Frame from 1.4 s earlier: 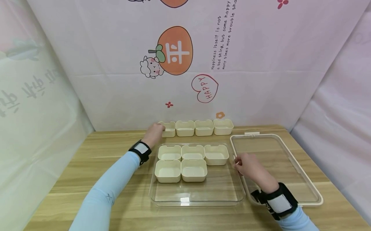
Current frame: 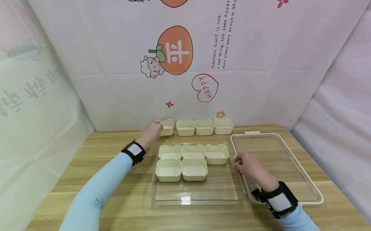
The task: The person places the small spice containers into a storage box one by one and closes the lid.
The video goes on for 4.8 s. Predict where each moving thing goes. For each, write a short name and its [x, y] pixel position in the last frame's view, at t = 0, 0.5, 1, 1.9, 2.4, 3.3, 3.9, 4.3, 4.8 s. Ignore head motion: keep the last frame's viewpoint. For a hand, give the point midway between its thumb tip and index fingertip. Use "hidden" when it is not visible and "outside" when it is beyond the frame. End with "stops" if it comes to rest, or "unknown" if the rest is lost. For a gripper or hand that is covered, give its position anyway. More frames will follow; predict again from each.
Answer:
small cream spice container: [165, 127] [163, 127] [164, 130] [170, 133] [176, 135] [192, 144] [203, 147] [209, 150] [217, 153]
left hand: [163, 130] [161, 132] [162, 134] [165, 139] [173, 142] [187, 149] [196, 154] [202, 156] [208, 159]

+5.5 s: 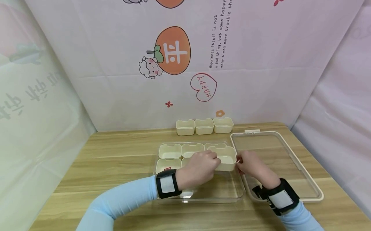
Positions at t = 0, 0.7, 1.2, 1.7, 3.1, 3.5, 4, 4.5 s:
small cream spice container: [223, 158] [222, 162] [222, 165] [221, 167] stops
left hand: [214, 165] [215, 169] [217, 172] stops

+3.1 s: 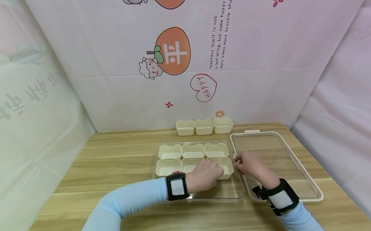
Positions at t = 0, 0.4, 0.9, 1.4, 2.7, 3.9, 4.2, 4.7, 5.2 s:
left hand: [217, 176] [217, 175] [217, 175] [217, 174] [204, 152] [190, 132] [188, 129] [186, 126] [187, 126]

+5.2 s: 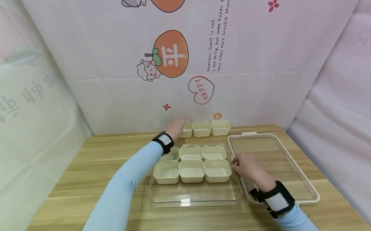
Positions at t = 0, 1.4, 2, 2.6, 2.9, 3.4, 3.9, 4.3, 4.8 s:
left hand: [184, 128] [185, 129] [185, 129] [186, 127] [185, 128] [181, 130] [180, 132] [179, 137] [177, 142]

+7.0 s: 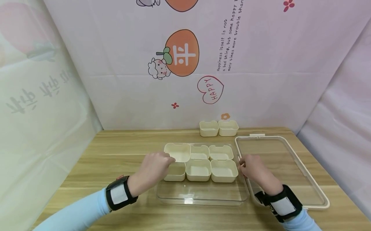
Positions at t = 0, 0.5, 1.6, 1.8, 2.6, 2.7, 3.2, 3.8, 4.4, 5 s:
small cream spice container: [177, 155] [177, 162] [179, 174] [178, 176] [178, 185] [177, 185] [176, 186] [176, 186] [174, 186] [172, 186]
left hand: [170, 163] [171, 169] [171, 183] [169, 185] [167, 194] [167, 194] [167, 195] [167, 196] [166, 197] [164, 197]

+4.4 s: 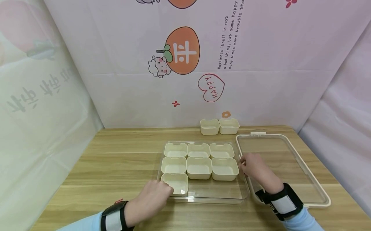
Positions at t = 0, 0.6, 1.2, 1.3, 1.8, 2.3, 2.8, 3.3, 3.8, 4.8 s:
left hand: [167, 195] [165, 195] [165, 195] [165, 195] [165, 196] [173, 186] [185, 165] [196, 149] [204, 138] [207, 127]

